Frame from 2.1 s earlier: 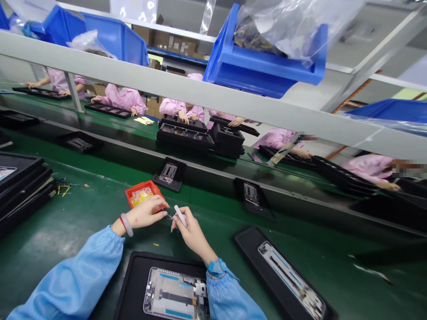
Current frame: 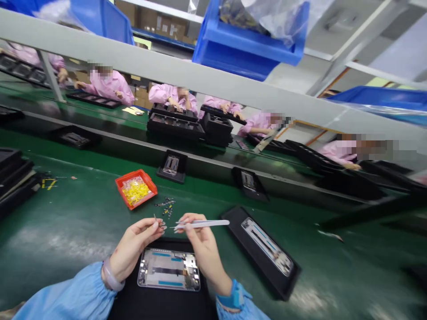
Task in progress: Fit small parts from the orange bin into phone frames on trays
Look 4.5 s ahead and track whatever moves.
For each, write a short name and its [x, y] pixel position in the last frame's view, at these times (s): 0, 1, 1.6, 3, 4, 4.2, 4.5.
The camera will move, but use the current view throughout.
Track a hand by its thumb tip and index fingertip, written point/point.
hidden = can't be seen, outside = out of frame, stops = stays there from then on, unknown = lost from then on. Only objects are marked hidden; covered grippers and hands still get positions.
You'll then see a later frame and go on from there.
silver tweezers: [202, 224] [209, 245] [208, 244] [197, 249] [213, 244] [206, 244] [208, 250]
small thin flex strip part: [162, 226] [177, 245] [179, 254] [176, 254] hidden hidden hidden
left hand: [161, 225]/[159, 223] [178, 246]/[178, 243] [175, 248]/[177, 256] [175, 256]/[175, 259] stops
right hand: [189, 224]/[183, 225] [192, 246]/[197, 243] [194, 254]/[200, 247] [189, 253]/[189, 253] [200, 246]/[204, 244] [194, 250]/[197, 246] [195, 252]/[198, 251]

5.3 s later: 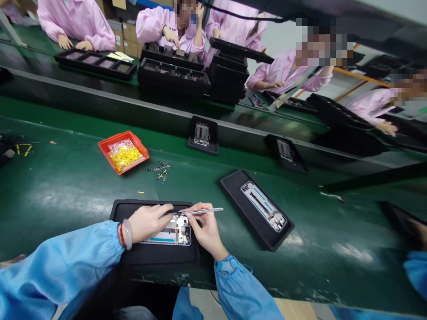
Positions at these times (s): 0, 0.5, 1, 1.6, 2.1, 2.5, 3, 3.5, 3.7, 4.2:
silver tweezers: [202, 211] [204, 215] [200, 214] [200, 212] [197, 211] [195, 211] [188, 210] [191, 212] stops
left hand: [167, 218]/[168, 218] [167, 218]/[168, 218] [168, 218]/[171, 218] [169, 216]/[171, 216] [166, 211]/[165, 214] [167, 210]/[165, 214] [163, 211]/[164, 214] [157, 224]/[165, 223] stops
right hand: [188, 212]/[195, 212] [190, 213]/[196, 214] [187, 214]/[191, 214] [185, 214]/[191, 211] [181, 213]/[188, 210] [179, 213]/[185, 210] [176, 213]/[176, 213] [178, 214]/[179, 213] stops

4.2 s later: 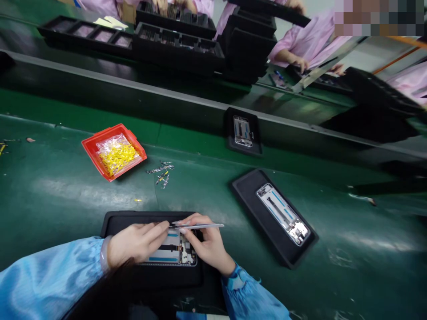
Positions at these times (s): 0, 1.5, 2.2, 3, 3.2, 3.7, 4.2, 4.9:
silver tweezers: [199, 226] [201, 228] [185, 231] [199, 236] [195, 234] [188, 237] [209, 221] [233, 228]
left hand: [154, 237]/[166, 234] [163, 232]/[169, 227] [162, 229]/[167, 226] [164, 227]/[167, 228] [164, 227]/[167, 227] [163, 226]/[167, 227] [160, 222]/[167, 220] [150, 224]/[168, 221]
right hand: [183, 229]/[186, 227] [186, 228]/[189, 229] [180, 232]/[176, 231] [185, 232]/[188, 237] [184, 231]/[184, 236] [180, 233]/[174, 239] [192, 221]/[198, 219] [228, 231]/[221, 229]

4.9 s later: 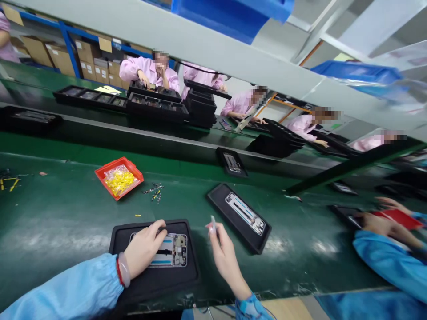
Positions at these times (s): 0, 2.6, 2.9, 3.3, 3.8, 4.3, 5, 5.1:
silver tweezers: [213, 226] hidden [217, 180] [210, 190] [186, 224] [147, 280] [149, 282] [152, 260]
black tray with phone frame: [156, 253] hidden [189, 175] [188, 154] stops
black tray with phone frame: [240, 216] [240, 216] [240, 216] [244, 215] [225, 229] [165, 252] [157, 256] [156, 256]
left hand: [150, 237]/[165, 233] [136, 208]/[146, 205] [141, 209]/[149, 207] [142, 213]/[150, 212] [146, 217]/[152, 217] [139, 205]/[143, 205] [148, 197]/[150, 200] [148, 196]/[150, 199]

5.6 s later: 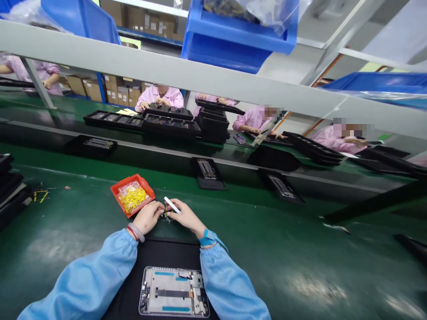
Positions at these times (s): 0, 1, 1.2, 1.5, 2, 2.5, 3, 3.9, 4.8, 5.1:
silver tweezers: [172, 205] [178, 202] [176, 203] [171, 207] [174, 204] [169, 209] [169, 210] [148, 215] [177, 199] [213, 241]
left hand: [160, 210]/[164, 213] [162, 208]/[167, 209] [162, 208]/[168, 207] [162, 207]/[167, 210] [133, 191]/[135, 194] [159, 209]/[159, 212] [158, 209]/[158, 213] [139, 216]/[143, 218] [140, 217]/[143, 219] [174, 306]/[181, 317]
right hand: [165, 215]/[163, 206] [167, 211]/[167, 212] [165, 211]/[166, 212] [164, 212]/[164, 214] [168, 208]/[166, 208] [163, 212]/[168, 209] [165, 212]/[160, 211] [149, 218]/[141, 217] [171, 198]/[172, 215] [211, 229]/[205, 247]

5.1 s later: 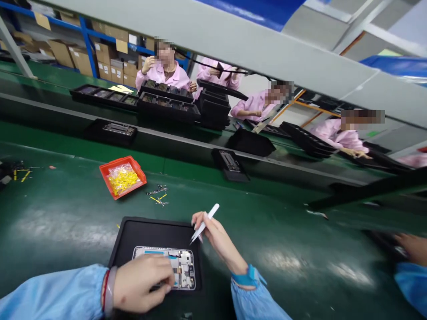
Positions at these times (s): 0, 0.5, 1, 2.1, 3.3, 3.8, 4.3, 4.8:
silver tweezers: [204, 223] [205, 236] [203, 238] [203, 248] [207, 248] [201, 251] [201, 251] [195, 245]
left hand: [163, 280]/[169, 289] [169, 252]/[175, 259] [167, 249]/[175, 254] [168, 249]/[174, 255] [172, 259]/[176, 257] [162, 254]/[167, 254] [162, 251]/[167, 257] [163, 249]/[167, 257]
right hand: [203, 213]/[196, 229] [193, 243]/[198, 237] [190, 243]/[197, 241] [185, 249]/[193, 251] [192, 248]/[197, 248] [186, 250]/[193, 248] [186, 250]/[191, 249] [178, 249]/[176, 248]

